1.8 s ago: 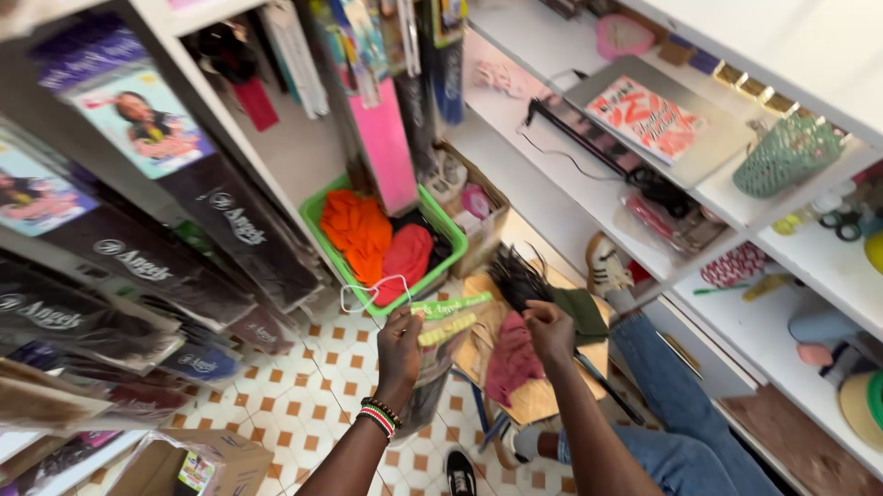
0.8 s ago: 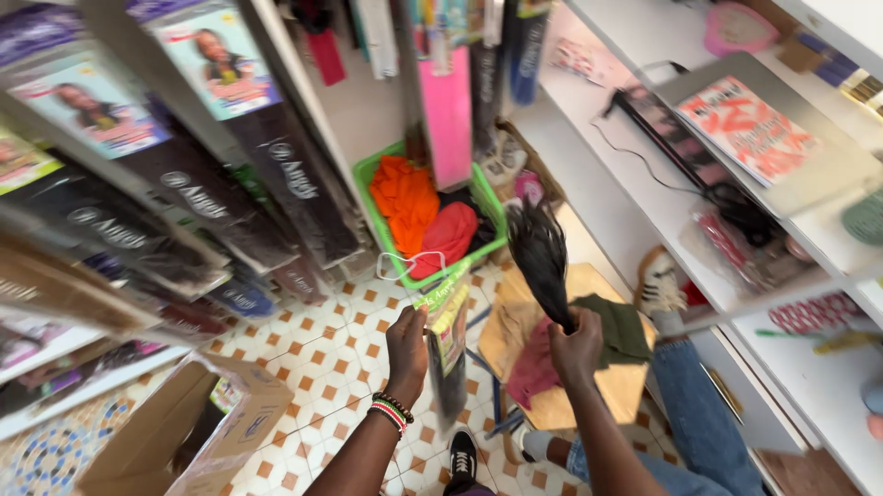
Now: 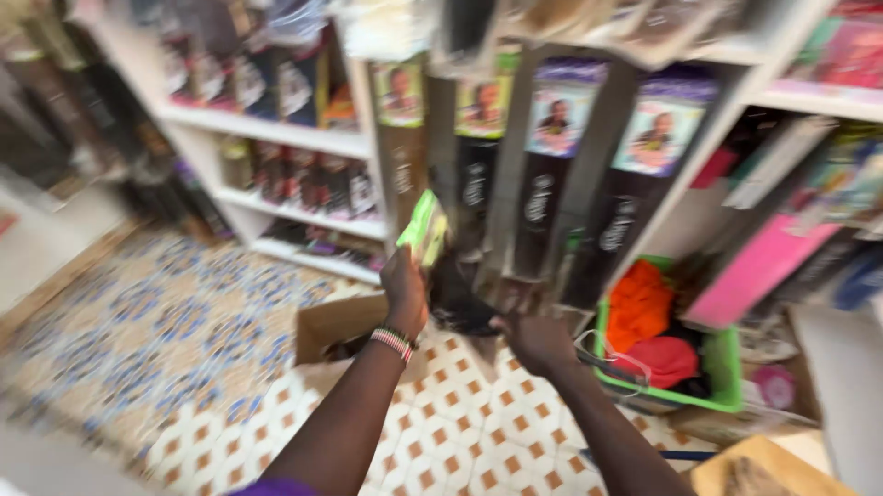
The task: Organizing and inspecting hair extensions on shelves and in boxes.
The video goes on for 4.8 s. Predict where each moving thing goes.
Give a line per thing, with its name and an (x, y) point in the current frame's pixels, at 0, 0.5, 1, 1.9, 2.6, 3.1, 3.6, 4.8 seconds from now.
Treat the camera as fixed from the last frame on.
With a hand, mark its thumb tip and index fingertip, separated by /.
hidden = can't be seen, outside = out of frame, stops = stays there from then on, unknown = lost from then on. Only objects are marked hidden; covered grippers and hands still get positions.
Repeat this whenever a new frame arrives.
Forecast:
hair extension pack with green label: (444, 282) (420, 304) (432, 295) (464, 289) (478, 309) (495, 344) (468, 361) (468, 304)
black feather duster: (466, 303) (549, 231) (451, 298) (593, 269) (553, 265) (513, 266) (469, 270) (521, 271)
left hand: (404, 249)/(410, 265) (373, 270)/(383, 269) (389, 260)/(400, 265) (415, 252)/(423, 250) (437, 257)/(448, 260) (486, 289)/(476, 279) (457, 286)/(464, 284) (420, 272)/(433, 274)
right hand: (506, 316)/(523, 319) (530, 271)/(520, 297) (546, 275)/(528, 289) (573, 289)/(564, 299) (530, 306)/(537, 303) (495, 315)/(507, 315) (486, 327)/(487, 323) (525, 329)/(527, 320)

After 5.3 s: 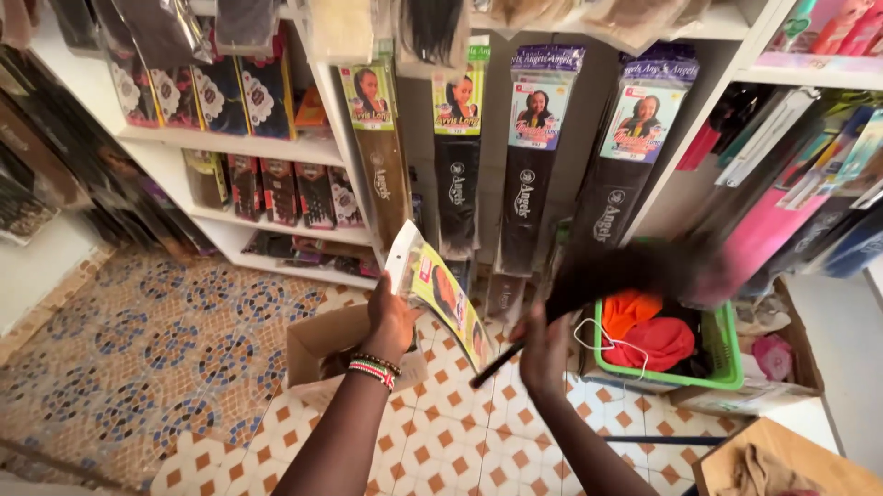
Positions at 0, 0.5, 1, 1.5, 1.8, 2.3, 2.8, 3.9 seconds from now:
hair extension pack with green label: (443, 296) (442, 282) (428, 286) (434, 292) (434, 292) (437, 286) (470, 319) (398, 285)
black feather duster: (607, 280) (450, 293) (572, 254) (537, 276) (607, 289) (474, 289) (415, 284) (527, 282)
left hand: (383, 272)/(403, 264) (388, 262)/(402, 261) (377, 263)/(394, 256) (380, 267)/(396, 261) (380, 268)/(397, 263) (380, 265)/(389, 262) (431, 301)/(442, 299) (376, 294)/(384, 285)
right hand: (539, 308)/(537, 306) (496, 343)/(504, 342) (530, 317)/(530, 323) (531, 316)/(508, 331) (542, 301)/(538, 301) (490, 363)/(513, 344) (466, 352)/(469, 336) (510, 320)/(503, 322)

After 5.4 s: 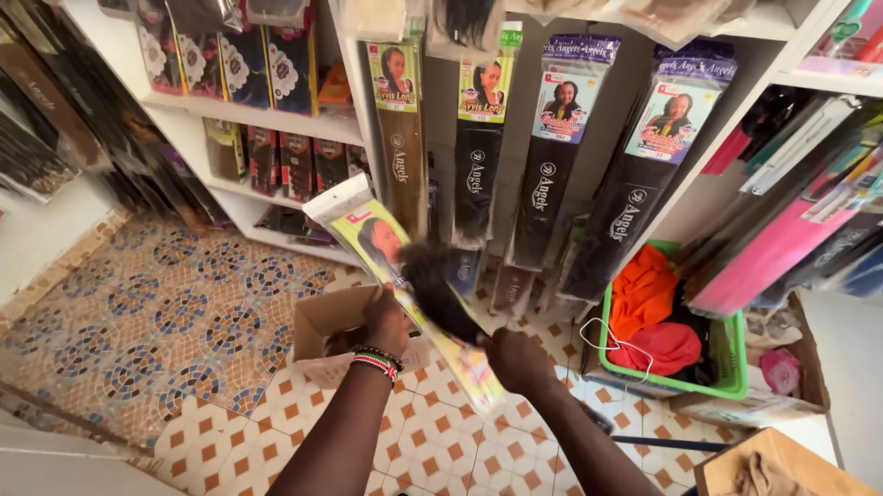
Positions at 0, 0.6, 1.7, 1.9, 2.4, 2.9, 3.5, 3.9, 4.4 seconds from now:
hair extension pack with green label: (411, 293) (426, 276) (403, 275) (414, 272) (415, 267) (413, 262) (400, 274) (408, 263) (414, 270)
black feather duster: (444, 300) (506, 256) (444, 276) (602, 246) (473, 250) (582, 234) (553, 227) (640, 246) (511, 295)
left hand: (387, 285)/(396, 280) (400, 281)/(409, 284) (424, 294)/(427, 283) (420, 291)/(420, 276) (427, 289)/(426, 275) (421, 289)/(417, 273) (411, 294)/(416, 285) (411, 291)/(402, 278) (417, 290)/(419, 288)
right hand: (487, 330)/(499, 332) (504, 308)/(513, 319) (495, 310)/(507, 320) (538, 286)/(524, 317) (498, 315)/(508, 318) (526, 285)/(515, 310) (529, 300)/(534, 316) (568, 304)/(562, 313) (556, 339)/(566, 336)

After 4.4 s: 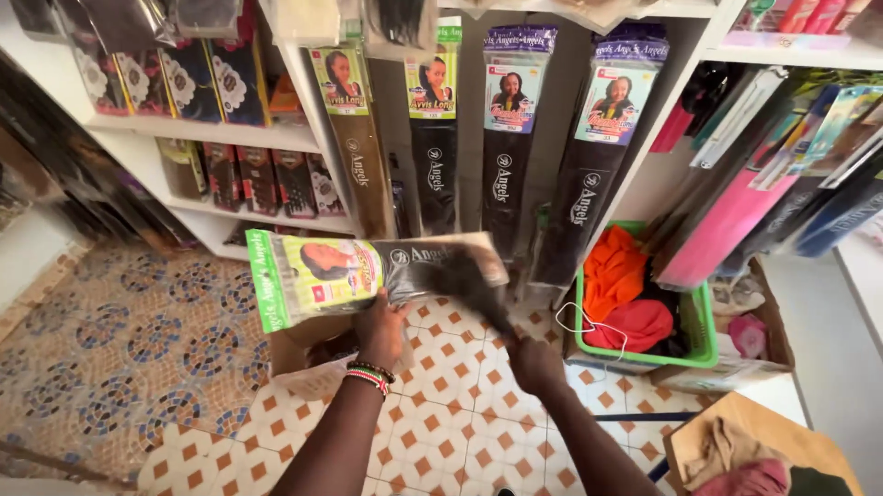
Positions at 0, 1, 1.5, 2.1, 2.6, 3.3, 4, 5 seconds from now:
hair extension pack with green label: (378, 274) (444, 287) (441, 295) (486, 320) (416, 314) (456, 331) (446, 310) (441, 279)
black feather duster: (472, 289) (599, 230) (509, 264) (500, 244) (423, 296) (491, 248) (479, 249) (538, 265)
left hand: (382, 294)/(385, 291) (457, 308)/(452, 296) (456, 316)/(451, 304) (435, 273)/(445, 263) (365, 270)/(381, 263) (414, 275)/(425, 278) (411, 287)/(425, 283) (391, 259)/(414, 254)
right hand: (518, 328)/(530, 324) (532, 284)/(536, 294) (531, 316)/(537, 310) (499, 301)/(503, 291) (489, 319)/(497, 312) (468, 321)/(487, 298) (478, 300)/(473, 316) (526, 327)/(532, 342)

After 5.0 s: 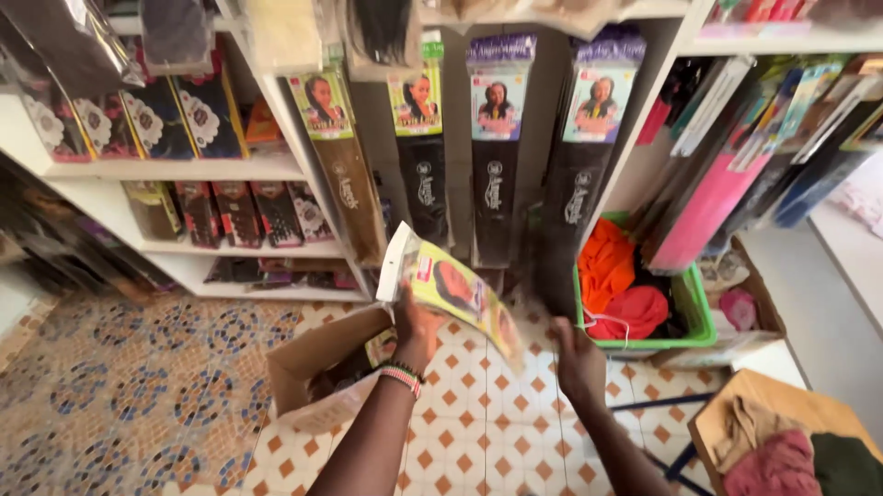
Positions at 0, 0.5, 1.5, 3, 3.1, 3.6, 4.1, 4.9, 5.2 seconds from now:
hair extension pack with green label: (454, 293) (481, 285) (696, 407) (678, 334) (645, 339) (483, 349) (476, 335) (442, 350) (449, 354)
black feather duster: (552, 269) (554, 303) (820, 444) (827, 410) stops
dusty pink cloth: (773, 466) (773, 466) (773, 466) (684, 327) (665, 315) (502, 283) (405, 345) (485, 281) (502, 298)
left hand: (401, 279)/(422, 271) (428, 266)/(447, 260) (717, 365)/(720, 383) (675, 321)/(680, 296) (640, 320)/(648, 300) (464, 322)/(493, 309) (406, 329)/(423, 296) (388, 313)/(416, 289) (391, 311)/(417, 286)
right hand: (548, 332)/(554, 346) (589, 350)/(588, 375) (802, 492)/(818, 488) (677, 328)/(666, 315) (658, 306)/(653, 301) (499, 298)/(514, 270) (412, 321)/(415, 283) (492, 233)/(489, 236) (520, 237)/(501, 242)

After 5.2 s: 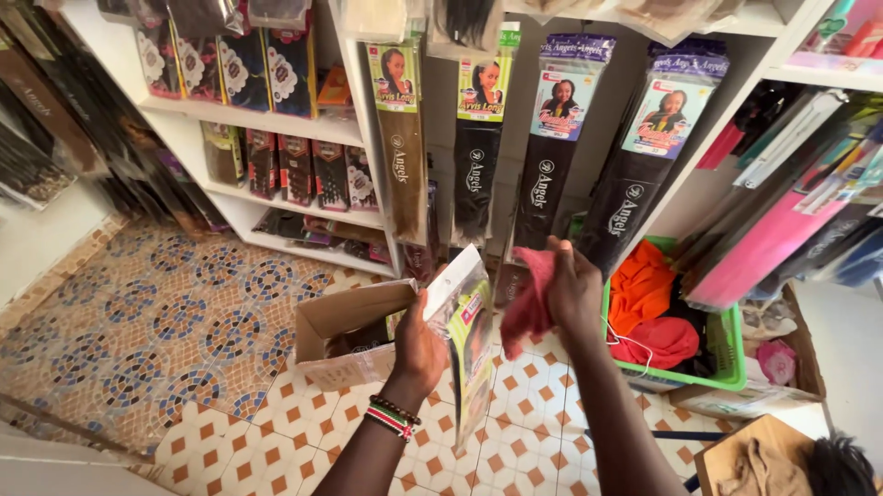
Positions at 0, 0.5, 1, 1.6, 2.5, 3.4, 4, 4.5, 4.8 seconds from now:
hair extension pack with green label: (468, 342) (494, 381) (476, 394) (455, 352) (479, 357) (458, 328) (443, 390) (475, 393) (471, 392)
dusty pink cloth: (528, 299) (472, 310) (461, 320) (505, 353) (496, 293) (507, 311) (477, 291) (485, 318) (471, 317)
left hand: (422, 290)/(449, 273) (439, 299)/(464, 289) (420, 296)/(443, 287) (402, 283)/(428, 270) (451, 296)/(492, 289) (407, 276)/(434, 257) (427, 301)/(448, 296) (430, 313)/(453, 303) (449, 319)/(469, 313)
right hand: (558, 245)/(537, 246) (462, 314)/(489, 276) (477, 300)/(490, 302) (516, 292)/(508, 303) (498, 266)/(506, 234) (519, 287)/(521, 290) (514, 236)/(495, 224) (525, 255)/(521, 276) (462, 284)/(472, 275)

